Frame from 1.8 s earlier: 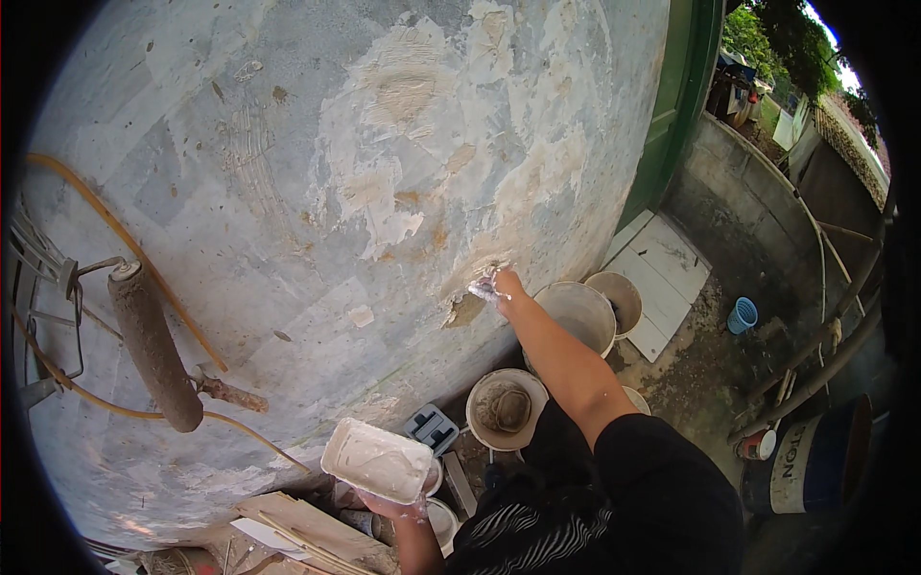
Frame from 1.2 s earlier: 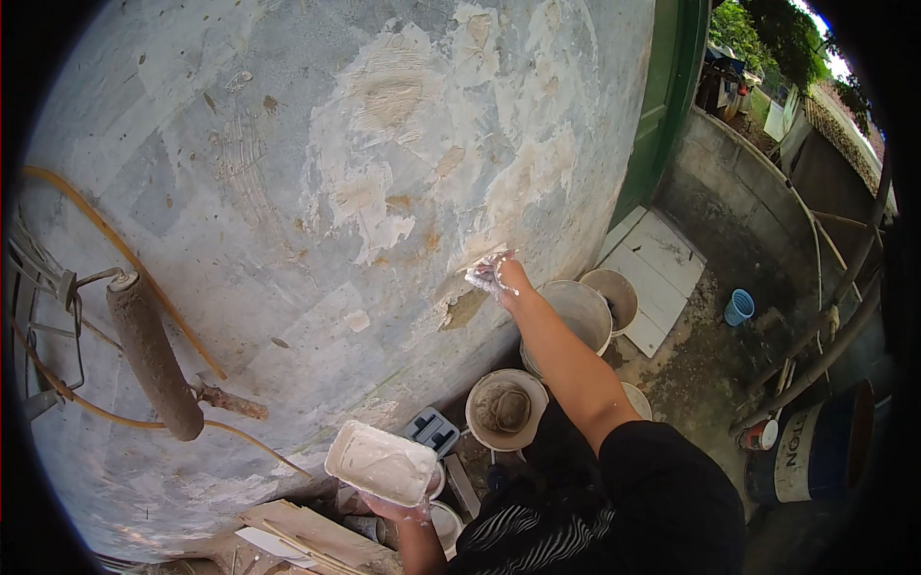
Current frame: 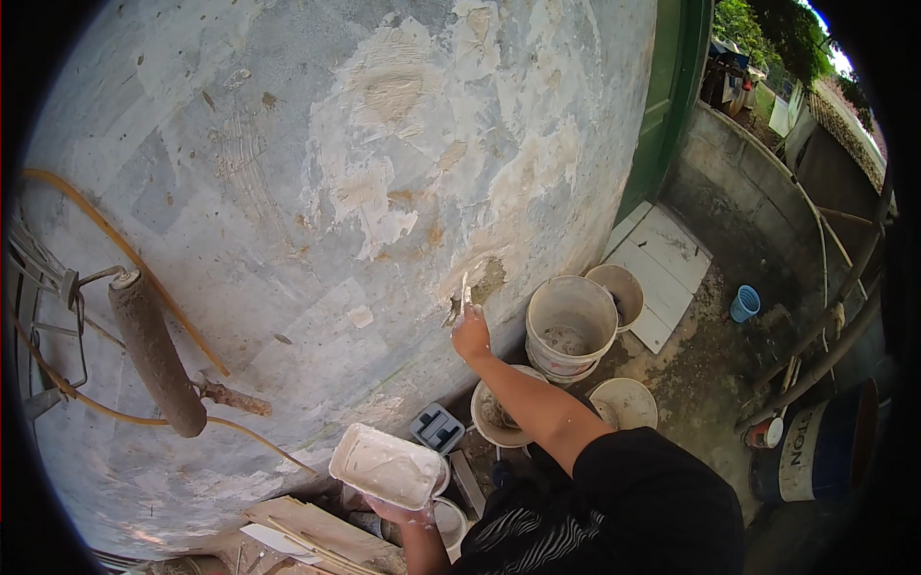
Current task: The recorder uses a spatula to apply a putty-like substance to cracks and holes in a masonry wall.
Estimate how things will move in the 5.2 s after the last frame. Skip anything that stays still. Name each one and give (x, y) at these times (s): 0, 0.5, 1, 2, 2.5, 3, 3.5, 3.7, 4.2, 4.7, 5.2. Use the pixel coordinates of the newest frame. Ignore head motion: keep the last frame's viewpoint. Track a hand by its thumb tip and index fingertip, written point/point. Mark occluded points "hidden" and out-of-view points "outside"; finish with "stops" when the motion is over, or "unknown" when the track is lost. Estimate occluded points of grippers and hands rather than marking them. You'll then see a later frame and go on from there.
white rectangular putty tub: (386, 466) (390, 468) (391, 471) (391, 469) (389, 475) (391, 476) (396, 477) (398, 478) (399, 471) stops
red-handled putty spatula: (466, 299) (471, 304) (464, 302) (476, 297) (476, 305) (467, 326) (479, 316) (475, 318) (491, 311) (459, 319) (456, 340)
right hand: (461, 324)/(466, 308) (465, 332)/(468, 319) (457, 329)/(460, 317) (460, 325)/(467, 312) (466, 329)/(469, 318) (470, 341)/(471, 332) (481, 316)/(478, 319) (479, 319)/(476, 320) (487, 327)/(491, 319) (466, 340)/(466, 331) (463, 355)/(462, 344)

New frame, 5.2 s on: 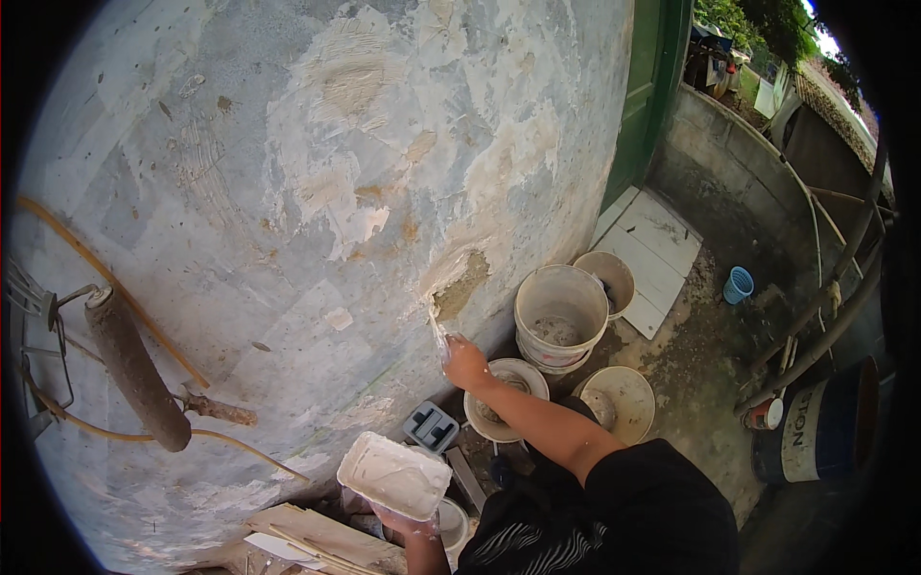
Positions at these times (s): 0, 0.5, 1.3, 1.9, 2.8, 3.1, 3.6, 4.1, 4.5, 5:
white rectangular putty tub: (394, 476) (391, 442) (385, 438) (390, 436) (386, 417) (392, 407) (389, 408) (371, 434) (378, 434) (382, 439)
red-handled putty spatula: (440, 338) (486, 370) (442, 443) (457, 424) (460, 433) (464, 422) (496, 314) (480, 287) (478, 272) (489, 288)
left hand: (368, 497)/(372, 462) (357, 470)/(366, 432) (352, 467)/(361, 427) (358, 466)/(362, 428) (362, 446)/(366, 412) (366, 436)/(372, 401) (360, 430)/(367, 394) (349, 458)/(353, 421) (354, 456)/(360, 422) (356, 461)/(362, 424)
right hand: (449, 352)/(447, 342) (499, 387)/(492, 379) (462, 456)/(457, 437) (474, 431)/(469, 420) (475, 434)/(465, 425) (485, 416)/(473, 409) (509, 321)/(500, 318) (489, 287)/(482, 284) (486, 279)/(488, 275) (492, 293)/(494, 292)

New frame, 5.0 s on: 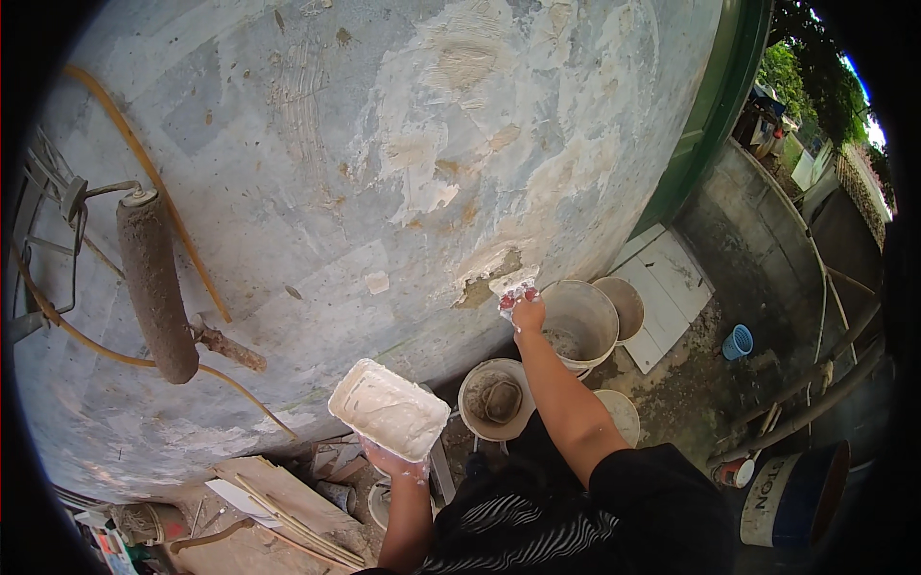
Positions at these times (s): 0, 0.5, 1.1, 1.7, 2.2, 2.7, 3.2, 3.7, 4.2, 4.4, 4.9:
white rectangular putty tub: (389, 411) (383, 417) (383, 418) (382, 420) (382, 422) (385, 423) (381, 431) (383, 427) (376, 432) (380, 430) (391, 424)
red-handled putty spatula: (515, 287) (507, 274) (499, 278) (504, 280) (505, 294) (507, 286) (504, 291) (532, 273) (525, 264) stops
right hand: (518, 293)/(519, 293) (511, 281)/(515, 281) (500, 280)/(504, 283) (505, 283)/(507, 284) (513, 291)/(510, 287) (511, 284)/(507, 280) (516, 283)/(510, 280) (538, 266)/(535, 263) (539, 254)/(536, 255) (534, 247)/(530, 245) (532, 260)/(536, 257)

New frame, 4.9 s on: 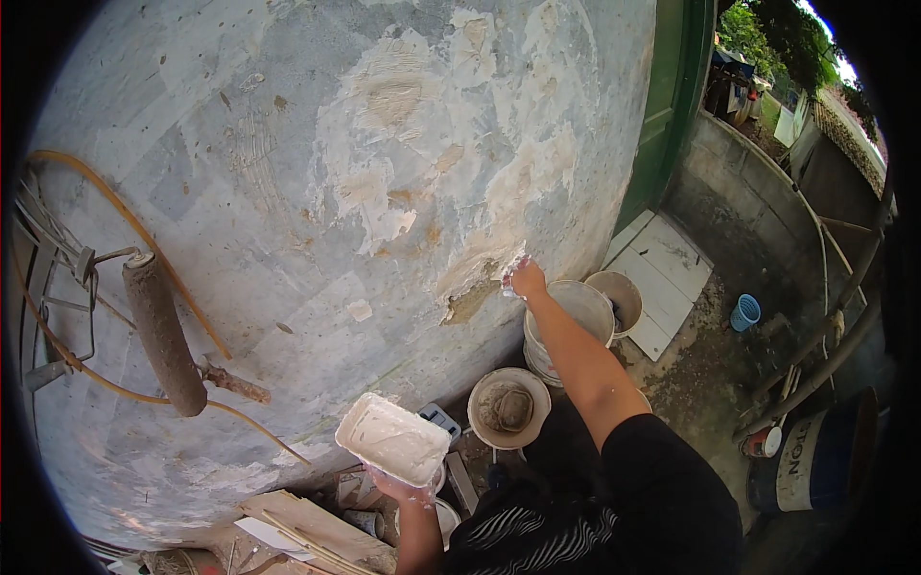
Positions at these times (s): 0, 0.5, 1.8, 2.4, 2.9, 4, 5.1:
white rectangular putty tub: (393, 440) (392, 431) (432, 430) (417, 428) (393, 416) (406, 409) (403, 424)
red-handled putty spatula: (514, 270) (501, 347) (444, 404) (428, 404) (460, 395) (469, 388) (525, 304)
left hand: (363, 461)/(375, 427) (357, 454)/(370, 417) (388, 441)/(408, 407) (377, 442)/(395, 406) (356, 437)/(370, 401) (371, 430)/(387, 394) (370, 442)/(384, 406)
right hand: (515, 268)/(519, 265) (517, 359)/(511, 351) (480, 414)/(461, 393) (469, 413)/(446, 394) (483, 412)/(478, 388) (496, 386)/(481, 381) (536, 304)/(530, 300)

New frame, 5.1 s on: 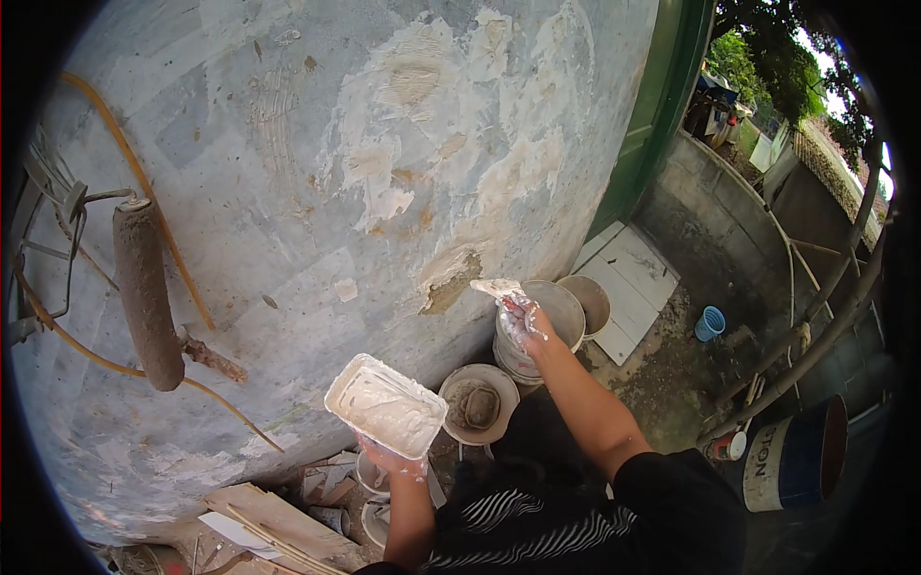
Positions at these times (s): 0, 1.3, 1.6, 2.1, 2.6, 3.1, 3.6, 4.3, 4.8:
white rectangular putty tub: (386, 407) (387, 397) (382, 404) (374, 415) (373, 422) (371, 425) (363, 432) (364, 446) (367, 436)
red-handled putty spatula: (505, 295) (509, 262) (496, 256) (491, 254) (501, 246) (503, 253) (503, 255) (515, 255) (493, 277)
right hand: (517, 296)/(510, 292) (505, 250)/(502, 250) (496, 243)/(494, 244) (497, 243)/(494, 241) (506, 231)/(503, 234) (506, 247)/(503, 246) (508, 247)/(506, 245) (511, 247)/(509, 245) (502, 285)/(498, 277)

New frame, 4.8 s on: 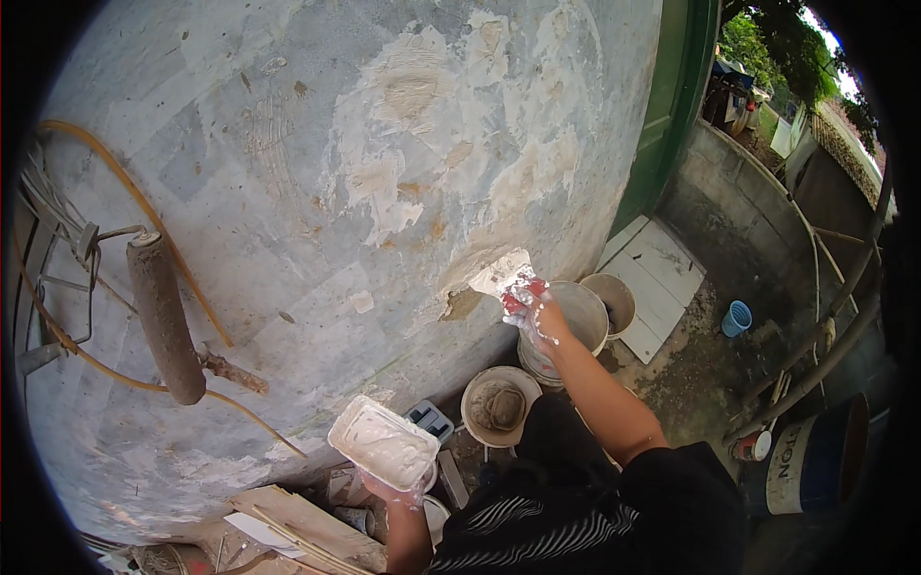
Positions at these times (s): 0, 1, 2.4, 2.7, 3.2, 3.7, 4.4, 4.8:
white rectangular putty tub: (384, 443) (410, 424) (396, 427) (396, 424) (394, 419) (399, 421) hidden hidden
red-handled putty spatula: (511, 283) (476, 396) (467, 421) (465, 422) (459, 436) (448, 446) (449, 431) (452, 416)
left hand: (356, 464)/(355, 452) (363, 452)/(383, 410) (363, 455)/(378, 412) stops
right hand: (519, 292)/(515, 283) (505, 414)/(501, 405) (486, 432)/(479, 420) (482, 437)/(477, 423) (476, 447)/(470, 434) (476, 456)/(467, 443) (464, 439)/(457, 427) (466, 420)/(459, 411)

